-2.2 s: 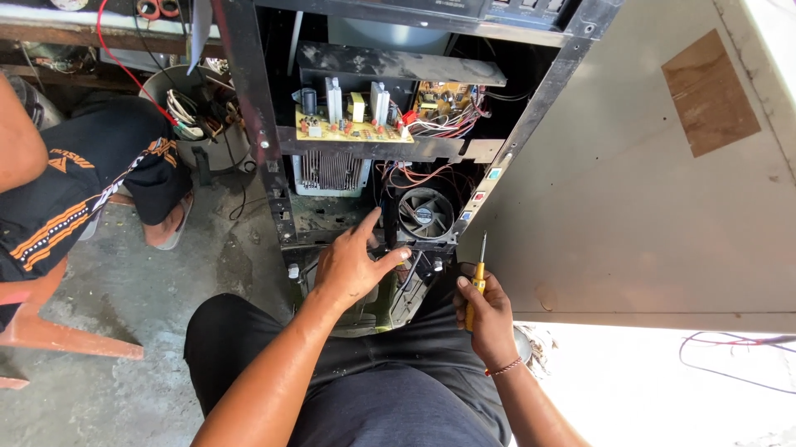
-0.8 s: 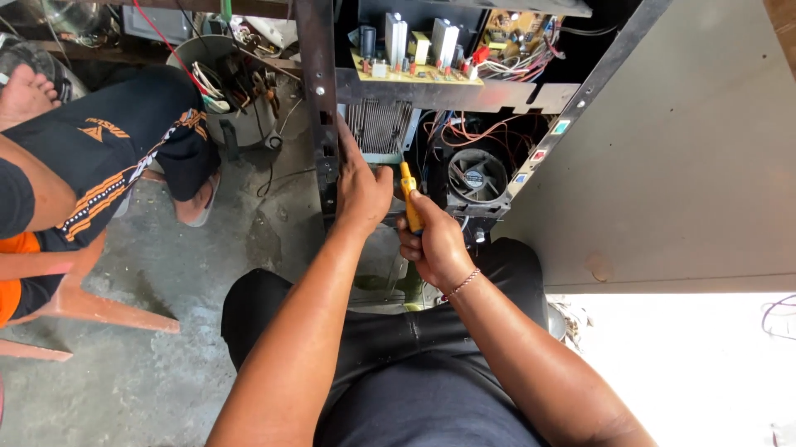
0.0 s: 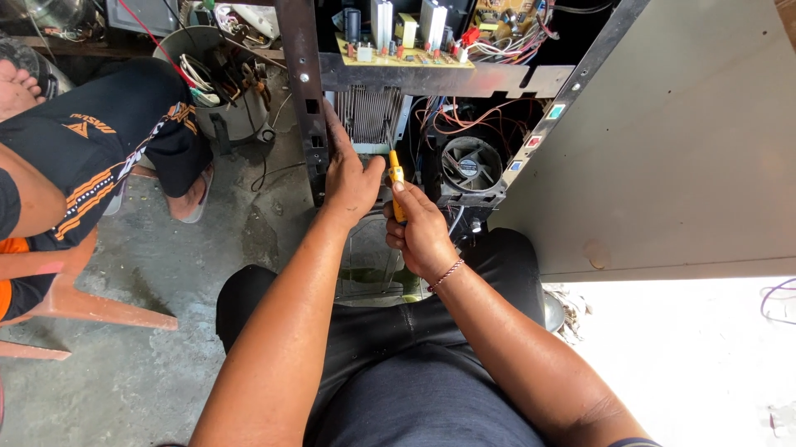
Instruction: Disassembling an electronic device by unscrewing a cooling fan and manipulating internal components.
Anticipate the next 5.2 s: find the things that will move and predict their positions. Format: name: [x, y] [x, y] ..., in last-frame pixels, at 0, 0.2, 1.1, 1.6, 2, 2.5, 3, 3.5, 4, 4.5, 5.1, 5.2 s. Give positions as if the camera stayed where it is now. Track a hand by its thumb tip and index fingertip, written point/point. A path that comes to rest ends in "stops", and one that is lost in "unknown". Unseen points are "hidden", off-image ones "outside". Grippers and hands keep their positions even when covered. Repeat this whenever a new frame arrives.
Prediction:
yellow-handled screwdriver: [397, 178] [398, 176] [397, 176] [392, 169] [392, 168] stops
left hand: [379, 159]/[326, 103] [379, 160]/[327, 103] [389, 155]/[327, 102] [377, 139]/[327, 100] [371, 132]/[329, 99] [364, 135]/[326, 100] [362, 137]/[324, 100] [362, 139]/[326, 102] [359, 125]/[327, 94] [359, 125]/[328, 96] [369, 141]/[331, 101] [376, 162]/[346, 120]
right hand: [397, 184]/[387, 180] [399, 184]/[388, 179] [399, 181]/[387, 177] [401, 169]/[377, 172] [399, 169]/[377, 172] [401, 157]/[375, 167] [398, 155]/[372, 163] [398, 153]/[375, 167] [399, 148]/[376, 163] [397, 148]/[378, 167] [402, 154]/[378, 170] [399, 156]/[382, 171]

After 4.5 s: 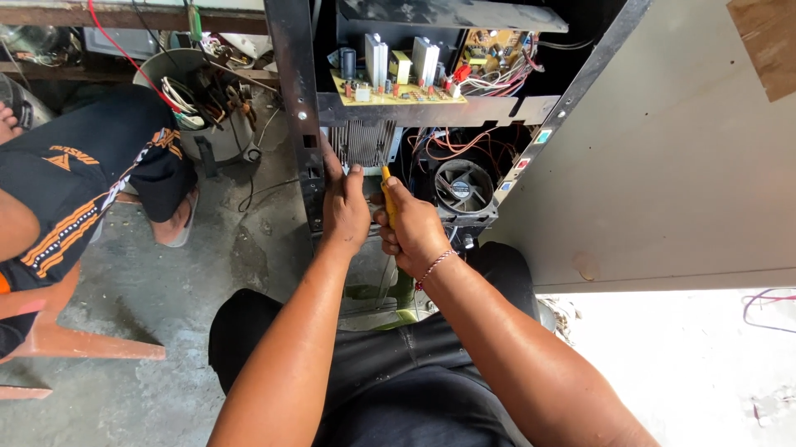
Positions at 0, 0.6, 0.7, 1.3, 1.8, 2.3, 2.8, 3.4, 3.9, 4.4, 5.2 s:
left hand: [355, 156]/[323, 127] [366, 171]/[327, 133] [374, 193]/[342, 152] [402, 247]/[393, 224] [403, 236]/[381, 227] [405, 228]/[369, 221] [405, 226]/[365, 220] [389, 217]/[393, 240] [380, 220]/[403, 240] [383, 220]/[403, 222] [379, 214]/[389, 222]
right hand: [393, 175]/[374, 194] [397, 181]/[374, 197] [394, 183]/[377, 196] [388, 183]/[371, 197] [385, 187]/[376, 198] [389, 185]/[369, 193] [387, 186]/[370, 195] [386, 187]/[373, 196] [400, 199]/[395, 183] [386, 168]/[406, 130] [406, 148]/[406, 129]

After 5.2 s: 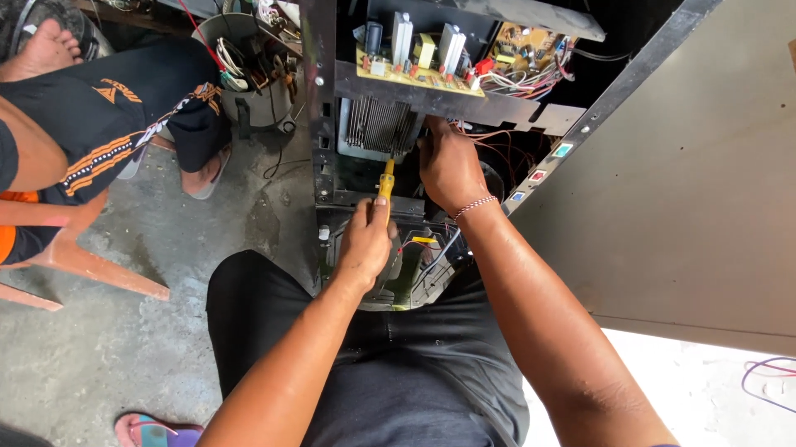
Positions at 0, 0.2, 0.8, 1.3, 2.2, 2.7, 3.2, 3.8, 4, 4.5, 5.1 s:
left hand: [382, 199]/[392, 210] [395, 203]/[373, 186] [399, 199]/[377, 188] [397, 195]/[379, 189] [396, 195]/[384, 190] [390, 190]/[382, 187] [387, 191]/[401, 195] [400, 195]/[381, 197] [400, 188]/[398, 198] [392, 182]/[401, 191] [393, 195]/[380, 193]
right hand: [424, 141]/[427, 122] [429, 138]/[429, 115] [428, 152]/[428, 109] [428, 159]/[424, 120] [423, 164]/[421, 127] stops

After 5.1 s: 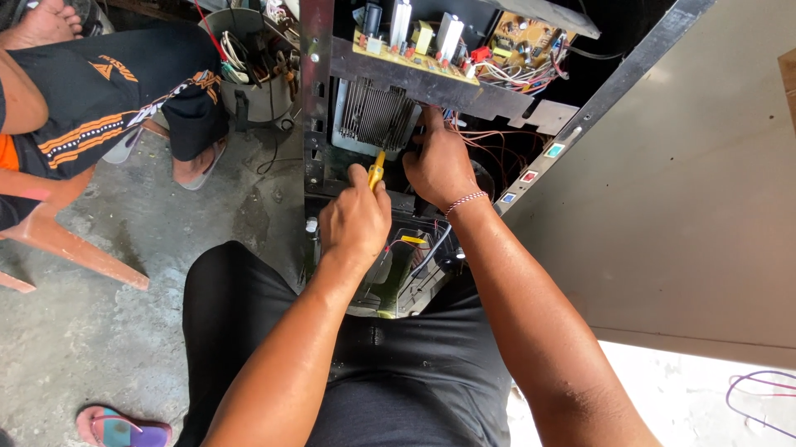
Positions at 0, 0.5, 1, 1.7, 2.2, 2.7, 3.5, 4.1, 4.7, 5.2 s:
left hand: [383, 185]/[370, 183] [373, 170]/[381, 182] [379, 184]/[363, 173] [380, 180]/[369, 172] [381, 176]/[370, 172] [378, 165]/[380, 179] [383, 180]/[366, 175] [381, 165]/[386, 180] [380, 189]/[361, 171] [381, 184]/[368, 179]

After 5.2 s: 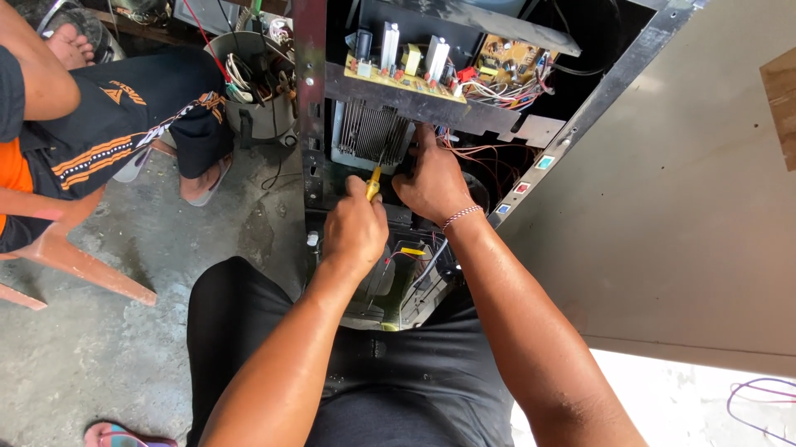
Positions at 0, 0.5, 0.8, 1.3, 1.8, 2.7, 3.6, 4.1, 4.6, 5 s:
left hand: [377, 198]/[365, 193] [373, 179]/[377, 193] [380, 186]/[370, 191] [381, 187]/[370, 175] [368, 166]/[377, 140] [375, 142]/[373, 143] [369, 136]/[370, 142] [371, 137]/[376, 134] [374, 133]/[376, 132] [367, 139]/[370, 138]
right hand: [402, 177]/[415, 123] [404, 174]/[417, 119] [405, 172]/[421, 117] [374, 218]/[381, 199] [360, 204]/[376, 198] [367, 190]/[370, 188] [378, 180]/[372, 192] [382, 173]/[370, 187] [385, 171]/[372, 183] [374, 178]/[379, 186]

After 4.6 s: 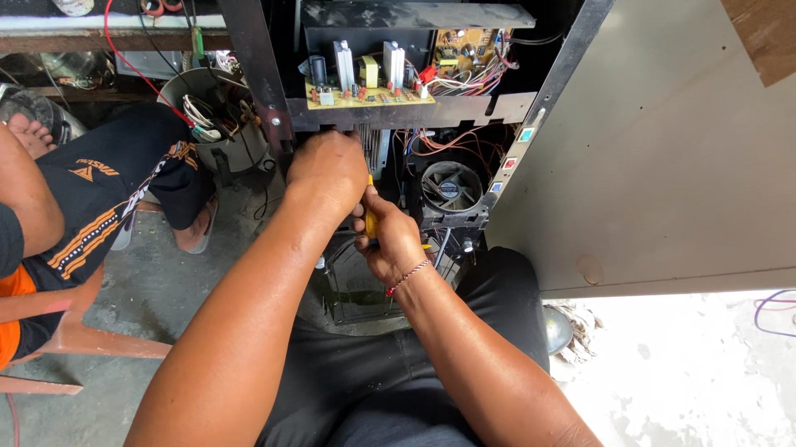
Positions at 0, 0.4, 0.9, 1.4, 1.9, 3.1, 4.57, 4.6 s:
yellow-handled screwdriver: [371, 192] [373, 189] [374, 186] [375, 184] [374, 186] [378, 192] [408, 232] [409, 231]
right hand: [372, 184]/[364, 199] [364, 194]/[371, 199] [368, 191]/[375, 183] [371, 188]/[374, 193] [376, 183]/[371, 188] [375, 186]/[375, 200] [399, 252]/[403, 230] [401, 253]/[404, 230]

